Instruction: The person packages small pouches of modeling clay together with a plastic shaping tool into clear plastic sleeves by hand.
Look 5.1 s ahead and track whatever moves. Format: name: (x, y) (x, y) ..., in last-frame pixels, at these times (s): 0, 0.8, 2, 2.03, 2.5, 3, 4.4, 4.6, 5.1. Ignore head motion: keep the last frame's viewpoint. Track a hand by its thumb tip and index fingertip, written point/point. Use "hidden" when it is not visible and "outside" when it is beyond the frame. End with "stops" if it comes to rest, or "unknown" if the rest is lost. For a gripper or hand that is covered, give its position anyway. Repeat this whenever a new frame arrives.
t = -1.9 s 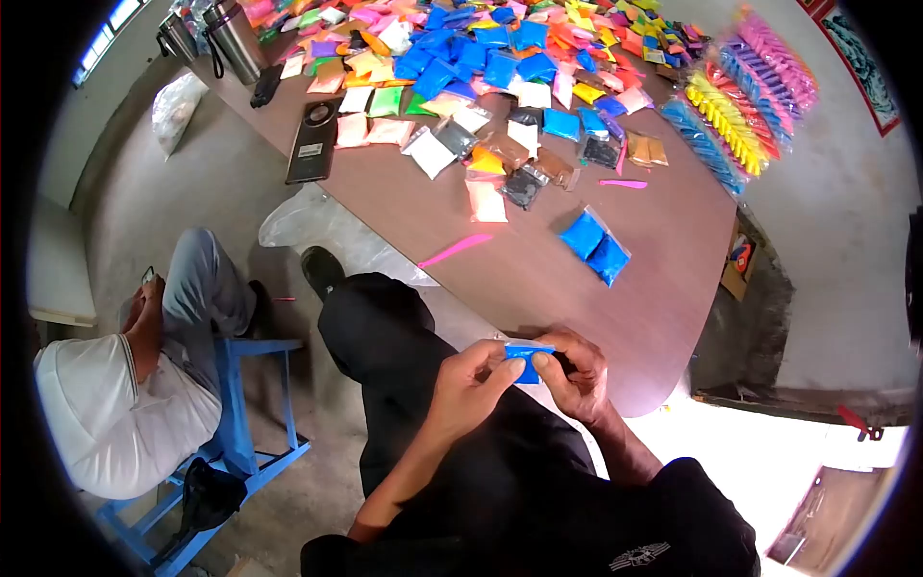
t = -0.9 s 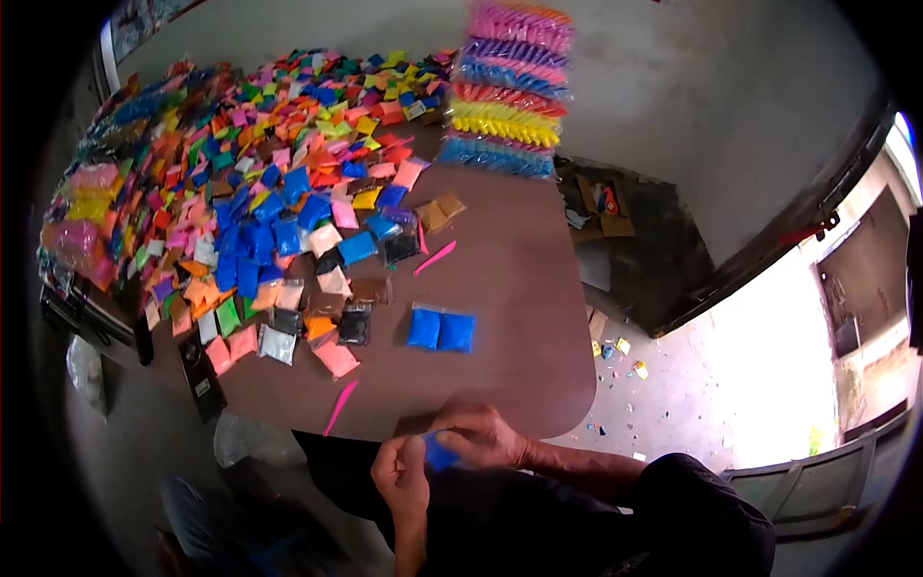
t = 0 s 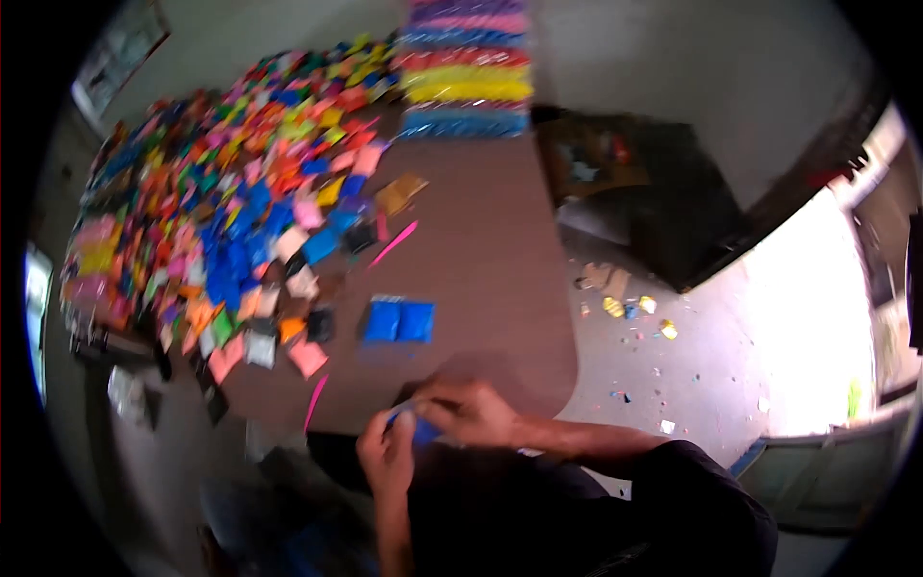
blue clay pouch: (420, 427) (437, 394) (443, 405) (442, 404) (438, 405) (437, 404) (531, 326) (515, 335) (515, 334)
pink plastic shaping tool: (314, 401) (320, 393) (431, 388) (429, 386) (420, 403) (401, 406) (472, 414) (348, 397) (384, 382)
left hand: (405, 412)/(407, 413) (316, 399)/(312, 396) (425, 393)/(419, 395) (421, 390)/(416, 392) (412, 411)/(405, 415) (397, 414)/(390, 418) (460, 420)/(455, 417) (341, 405)/(338, 403) (376, 388)/(375, 389)
right hand: (426, 411)/(418, 402) (470, 414)/(457, 396) (474, 419)/(452, 410) (473, 418)/(452, 410) (469, 417)/(451, 411) (469, 417)/(449, 410) (547, 345)/(544, 332) (531, 355)/(529, 343) (533, 353)/(529, 341)

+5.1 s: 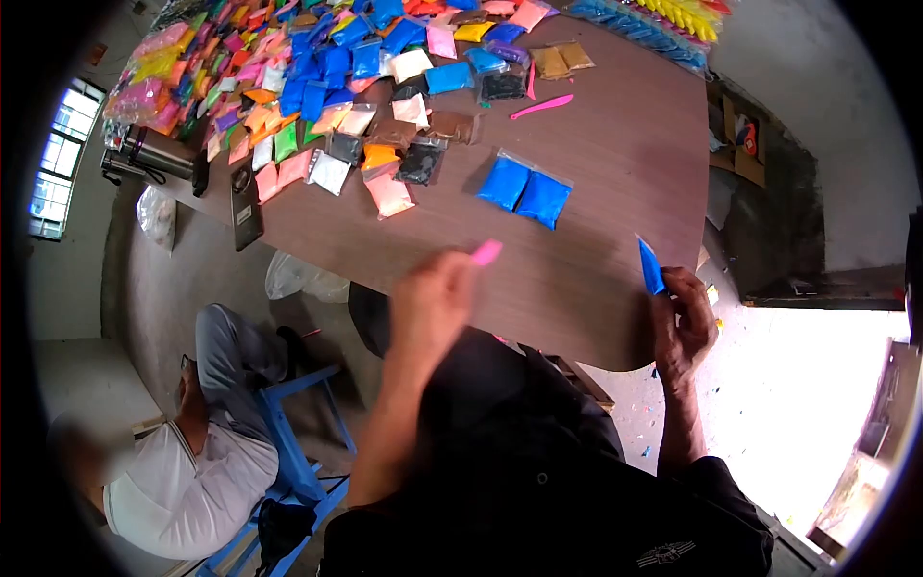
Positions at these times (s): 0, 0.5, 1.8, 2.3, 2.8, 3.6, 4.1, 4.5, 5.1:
blue clay pouch: (650, 267) (656, 266) (698, 269) (602, 294) (572, 311) (573, 312) (573, 311) (577, 311) (591, 233)
pink plastic shaping tool: (479, 258) (448, 282) (651, 374) (526, 310) (554, 307) (571, 291) (547, 289) (541, 289) (478, 263)
left hand: (470, 262)/(467, 263) (435, 288)/(432, 283) (628, 383)/(637, 379) (519, 318)/(514, 317) (546, 314)/(540, 309) (561, 295)/(557, 294) (539, 295)/(532, 295) (532, 299)/(525, 300) (473, 274)/(462, 272)
right hand: (658, 295)/(663, 281) (669, 294)/(673, 281) (706, 297)/(713, 282) (625, 314)/(634, 279) (594, 330)/(604, 309) (582, 337)/(588, 321) (582, 333)/(587, 316) (586, 333)/(588, 317) (585, 262)/(596, 239)

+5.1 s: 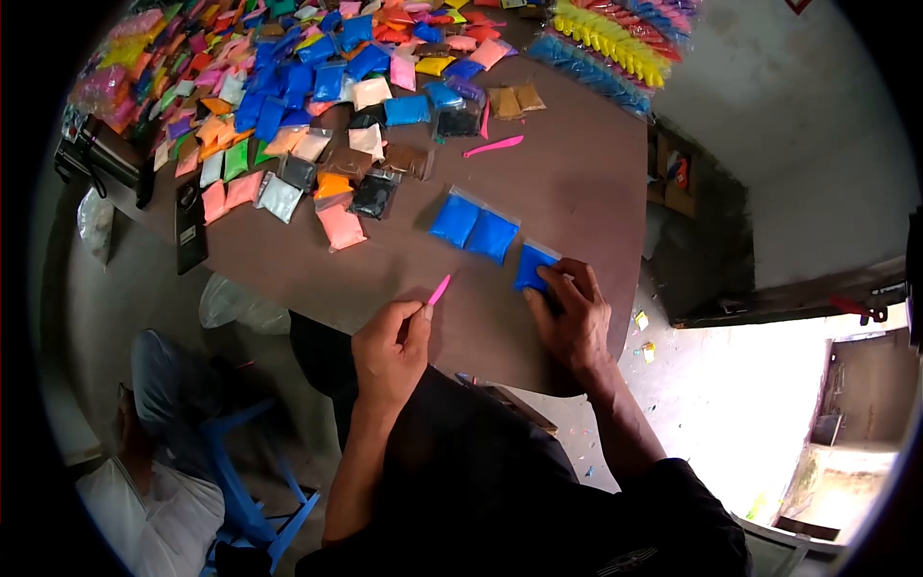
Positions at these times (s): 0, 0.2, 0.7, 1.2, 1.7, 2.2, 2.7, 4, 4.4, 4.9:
blue clay pouch: (535, 268) (530, 256) (528, 257) (514, 259) stops
pink plastic shaping tool: (433, 299) (432, 297) (432, 297) (413, 279) (411, 273) (407, 271) (407, 270) (370, 286) stops
blue clay pouch: (270, 120) (270, 120) (270, 120) (270, 120) (270, 120) (268, 118) (317, 132) (387, 367) (359, 394) (351, 380)
left hand: (428, 309)/(417, 307) (426, 306)/(416, 305) (426, 306)/(417, 305) (410, 283)/(405, 277) (411, 285)/(405, 283) (410, 289)/(401, 293) (412, 297)/(403, 285) (369, 366)/(365, 353) (333, 370)/(341, 366) (335, 366)/(343, 367)
right hand: (533, 296)/(543, 275) (526, 280)/(538, 259) (536, 277)/(545, 258) (478, 264)/(474, 247) (341, 116)/(345, 103) (270, 129)/(285, 102) (320, 137)/(332, 117) (396, 343)/(399, 350) (347, 370)/(358, 378) (336, 362)/(343, 362)

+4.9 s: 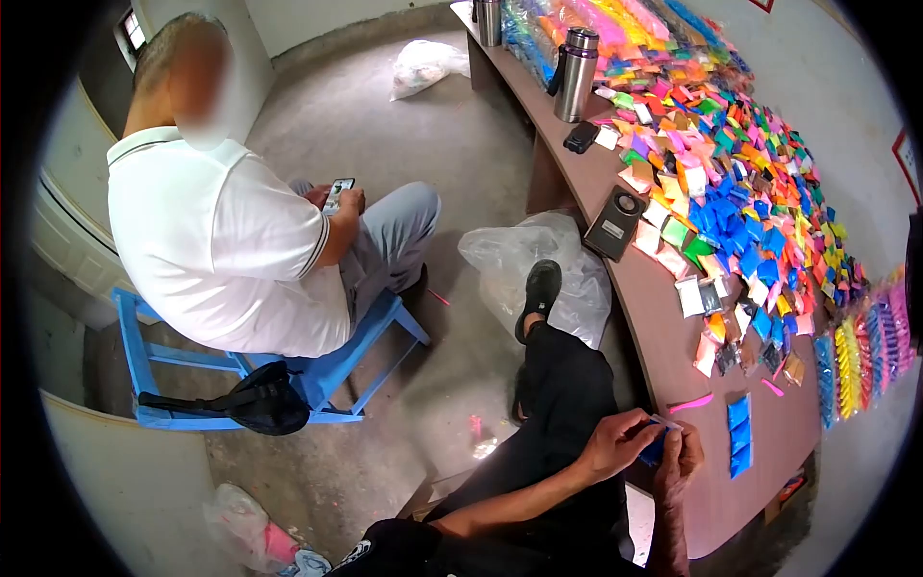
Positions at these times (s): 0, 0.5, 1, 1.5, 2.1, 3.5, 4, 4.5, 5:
left hand: (657, 428)/(648, 430) (665, 435)/(654, 437) (667, 453)/(657, 453) (658, 457)/(657, 448) (650, 451)/(648, 450) (653, 434)/(649, 441) (654, 440)/(652, 442) (651, 446)/(648, 444) (651, 446)/(654, 438)

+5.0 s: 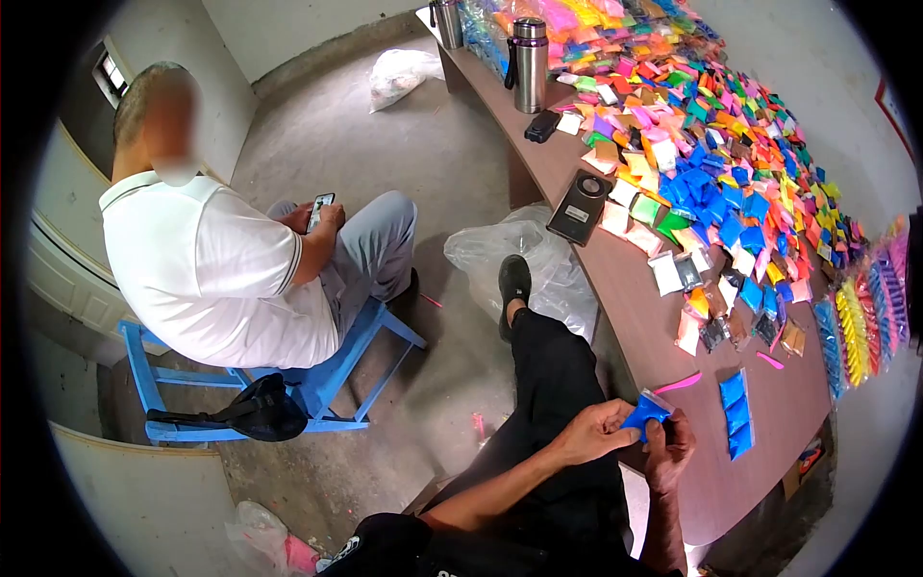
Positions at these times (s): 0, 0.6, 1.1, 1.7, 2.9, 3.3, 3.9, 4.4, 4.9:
blue clay pouch: (648, 415) (640, 428) (634, 431) (629, 434) (640, 423) (647, 420) (638, 416) (630, 421) (651, 439)
left hand: (635, 432)/(639, 424) (637, 427)/(638, 423) (634, 419)/(633, 420) (630, 418)/(635, 417) (632, 426)/(637, 424) (636, 429)/(641, 424) (633, 428)/(637, 420) (623, 418)/(625, 416) (644, 424)/(644, 417)

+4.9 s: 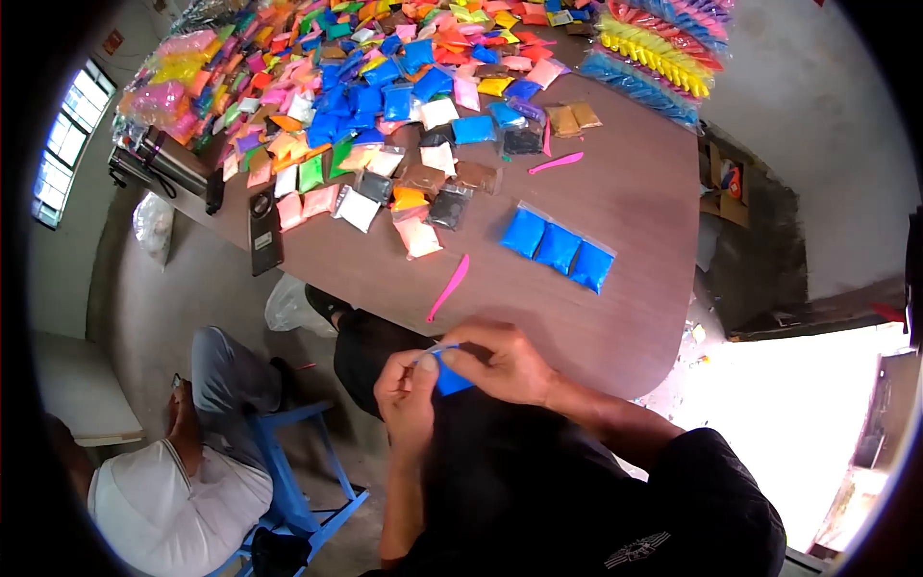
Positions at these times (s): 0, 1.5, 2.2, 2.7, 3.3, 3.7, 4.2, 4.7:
blue clay pouch: (450, 371) (506, 318) (501, 314) (497, 307) (498, 302) (504, 307) (508, 315) (508, 325)
left hand: (430, 362)/(429, 354) (502, 316)/(501, 307) (503, 319)/(502, 313) (508, 325)/(505, 313) (505, 325)/(502, 309) (505, 324)/(503, 310) (501, 313)/(498, 305) (496, 312)/(491, 298)
right hand: (449, 357)/(443, 347) (517, 315)/(514, 297) (513, 311)/(507, 291) (511, 314)/(504, 293) (513, 310)/(509, 283) (515, 307)/(510, 288) (516, 307)/(511, 295) (512, 307)/(506, 299)

